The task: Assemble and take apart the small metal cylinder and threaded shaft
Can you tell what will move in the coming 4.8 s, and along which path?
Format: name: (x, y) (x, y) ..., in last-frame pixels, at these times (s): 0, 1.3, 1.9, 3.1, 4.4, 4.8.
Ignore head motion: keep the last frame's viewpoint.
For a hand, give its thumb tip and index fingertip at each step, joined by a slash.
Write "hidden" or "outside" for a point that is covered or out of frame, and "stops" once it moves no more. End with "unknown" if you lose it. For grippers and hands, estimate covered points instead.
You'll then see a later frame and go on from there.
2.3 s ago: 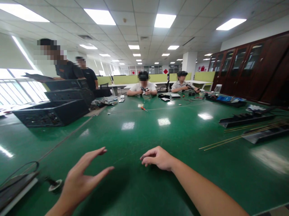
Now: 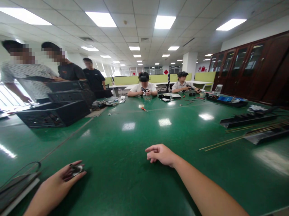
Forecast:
small metal cylinder with threaded shaft: (76, 170) (145, 153) stops
left hand: (91, 168)/(89, 159) (148, 157)/(147, 153) stops
right hand: (147, 156)/(145, 152) (150, 155)/(148, 154) (150, 155)/(149, 154) (151, 155)/(149, 154) (152, 153)/(151, 153) (153, 152)/(151, 152)

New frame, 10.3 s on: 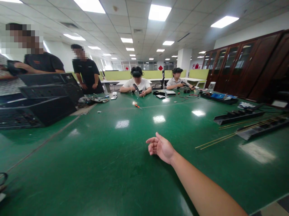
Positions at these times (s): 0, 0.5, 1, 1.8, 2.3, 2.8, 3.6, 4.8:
right hand: (156, 132)/(147, 143) (157, 132)/(147, 142) (149, 156)/(144, 144) (148, 159)/(145, 155) (148, 161)/(147, 161) (146, 159)/(146, 161) (147, 157)/(147, 160) (147, 156)/(146, 157)

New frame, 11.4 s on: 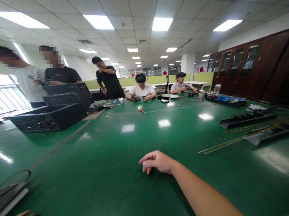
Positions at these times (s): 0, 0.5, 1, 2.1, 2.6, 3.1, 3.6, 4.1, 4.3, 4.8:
small metal cylinder with threaded shaft: hidden (137, 152) (143, 156) stops
right hand: (142, 166)/(139, 166) (154, 157)/(148, 148) (150, 162)/(147, 154) (147, 160)/(145, 158) (148, 159)/(146, 158) (148, 159)/(146, 158) stops

